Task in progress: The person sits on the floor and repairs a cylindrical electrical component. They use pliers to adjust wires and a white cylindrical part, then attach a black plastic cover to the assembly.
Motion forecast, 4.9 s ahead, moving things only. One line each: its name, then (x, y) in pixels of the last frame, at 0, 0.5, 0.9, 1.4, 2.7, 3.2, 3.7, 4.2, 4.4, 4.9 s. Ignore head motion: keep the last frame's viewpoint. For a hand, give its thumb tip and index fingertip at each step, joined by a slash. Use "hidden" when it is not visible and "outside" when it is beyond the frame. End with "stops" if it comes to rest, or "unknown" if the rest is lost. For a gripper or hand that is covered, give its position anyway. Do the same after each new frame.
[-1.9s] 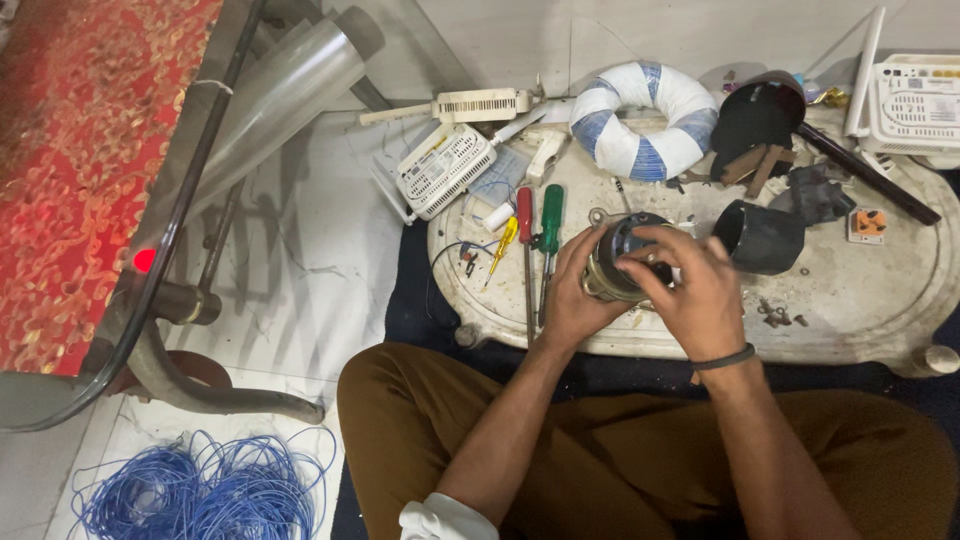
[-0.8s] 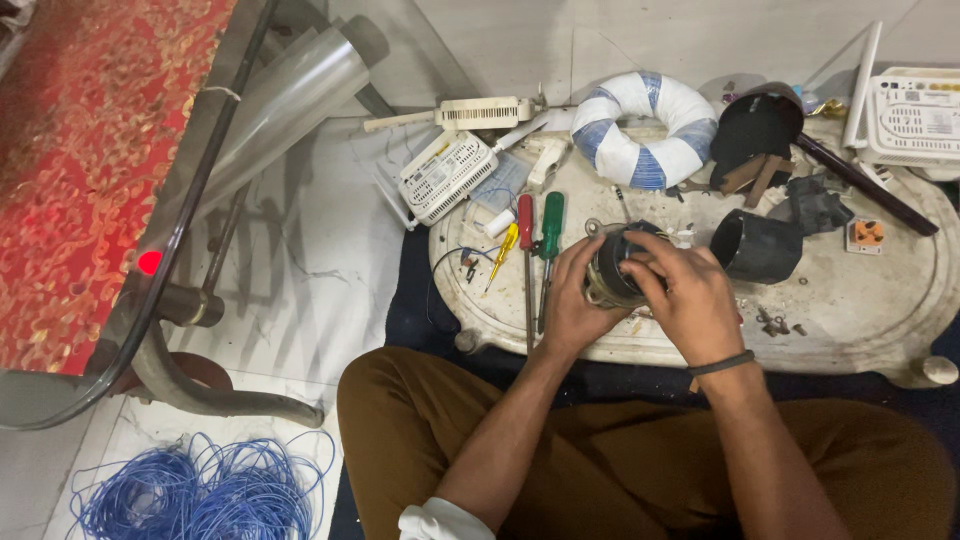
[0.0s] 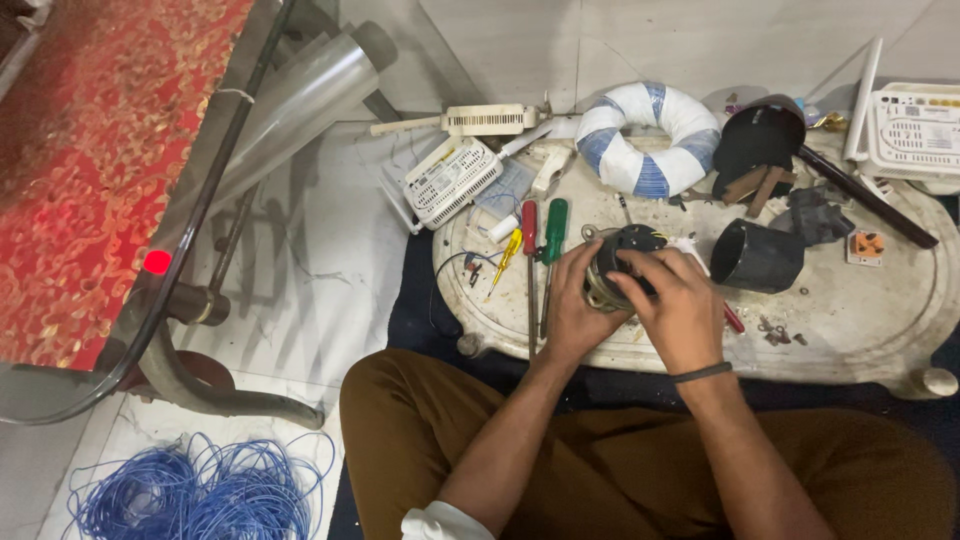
black cylindrical motor with white capacitor: (626, 267) (615, 257) (603, 251) (603, 254) (577, 248) (588, 251) (577, 247) stops
red-handled pliers: (729, 314) (729, 314) (729, 314) (729, 314) (668, 267) (689, 236) (596, 284) (601, 279) (606, 275) (613, 277)
left hand: (635, 302)/(598, 239) (630, 294)/(581, 236) (620, 281)/(573, 233) (615, 290)/(572, 231) (606, 281)/(548, 235) (612, 281)/(559, 234) (610, 279)/(549, 233) stops
right hand: (613, 277)/(623, 250) (606, 283)/(675, 215) (597, 291)/(597, 246) (605, 284)/(604, 243) (670, 313)/(707, 266) (683, 280)/(716, 241) (639, 323)/(629, 269) (638, 323)/(632, 267) (636, 324)/(631, 268) (651, 323)/(647, 267)

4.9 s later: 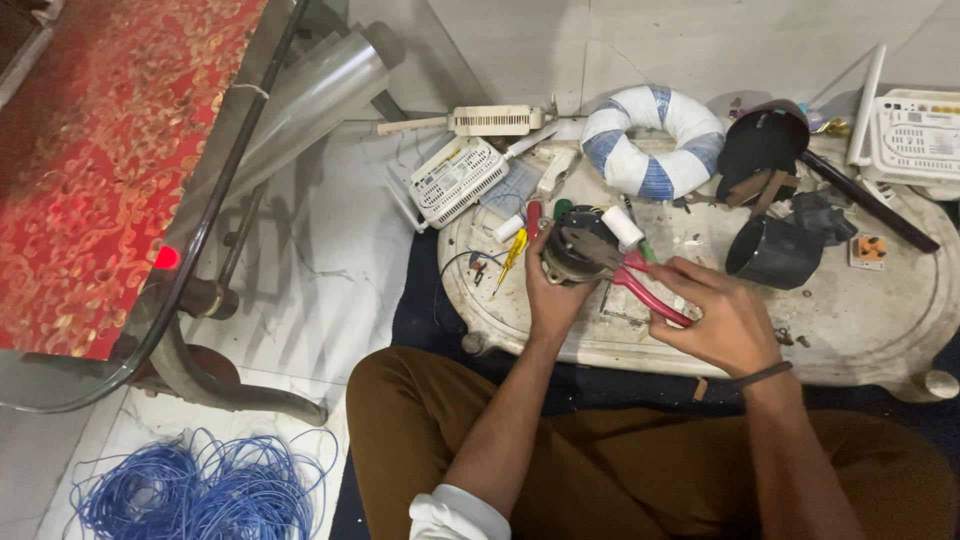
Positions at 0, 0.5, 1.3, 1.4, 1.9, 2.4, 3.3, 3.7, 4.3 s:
black cylindrical motor with white capacitor: (578, 245) (576, 245) (580, 241) (580, 241) (584, 242) (635, 270) (637, 279) (644, 278) (645, 273)
red-handled pliers: (624, 268) (623, 265) (709, 218) (725, 217) (673, 258) (667, 250) (655, 234) stops
left hand: (611, 274)/(551, 228) (609, 272)/(552, 228) (608, 272)/(552, 224) (608, 269)/(552, 226) (609, 270)/(553, 223) (641, 311)/(618, 240) (644, 317)/(610, 242) (648, 323)/(605, 241) (657, 308)/(612, 251)
right hand: (657, 317)/(654, 262) (649, 319)/(648, 268) (701, 275)/(730, 223) (715, 268)/(748, 225) (676, 296)/(696, 262) (627, 308)/(633, 246) (647, 276)/(660, 240) (666, 266)/(670, 241) (674, 264)/(671, 241)

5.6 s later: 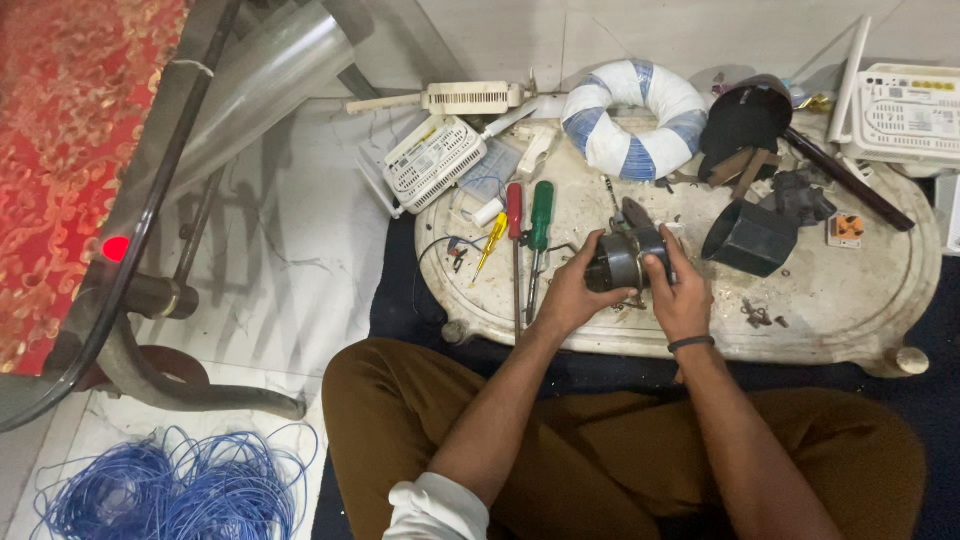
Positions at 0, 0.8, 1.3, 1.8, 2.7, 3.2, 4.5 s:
black cylindrical motor with white capacitor: (626, 260) (630, 256) (634, 257) (634, 247) (641, 256) (613, 280) (603, 281)
left hand: (637, 299)/(607, 230) (635, 284)/(592, 224) (633, 289)/(601, 231) (652, 286)/(597, 211) (617, 250)/(595, 212) (609, 271)/(615, 265) (597, 274)/(600, 259)
right hand: (648, 254)/(665, 227) (659, 252)/(678, 232) (662, 253)/(673, 244) (683, 245)/(678, 242) (672, 255)/(654, 246) (648, 271)/(627, 256) (662, 280)/(636, 257)

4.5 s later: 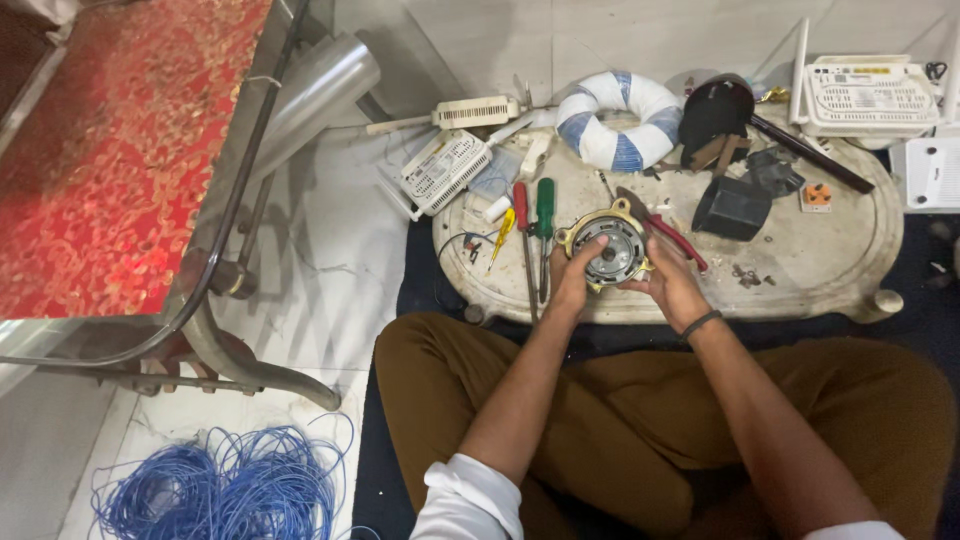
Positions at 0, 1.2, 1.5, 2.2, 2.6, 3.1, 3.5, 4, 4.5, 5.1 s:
black cylindrical motor with white capacitor: (606, 251) (593, 238) (594, 236) (584, 246) (581, 243) (562, 245) (556, 241) (544, 250) (544, 245) (552, 249)
long thin metal bolt: hidden hidden hidden hidden hidden (621, 271) (603, 277) (611, 240) (606, 232) (605, 229)
left hand: (600, 243)/(602, 235) (575, 227)/(565, 224) (577, 227)/(574, 221) (540, 238)/(582, 230) (545, 237)/(593, 239) (520, 236)/(570, 213) (517, 236)/(570, 216) (525, 225)/(567, 212) (524, 223)/(572, 210) (522, 233)/(573, 216)
right hand: (656, 240)/(632, 229) (647, 220)/(611, 221) (626, 242)/(604, 237) (623, 238)/(626, 207) (623, 236)/(633, 191) (641, 214)/(640, 191) (595, 287)/(597, 276) (622, 247)/(617, 235) (624, 241)/(627, 233) (617, 236)/(617, 226)

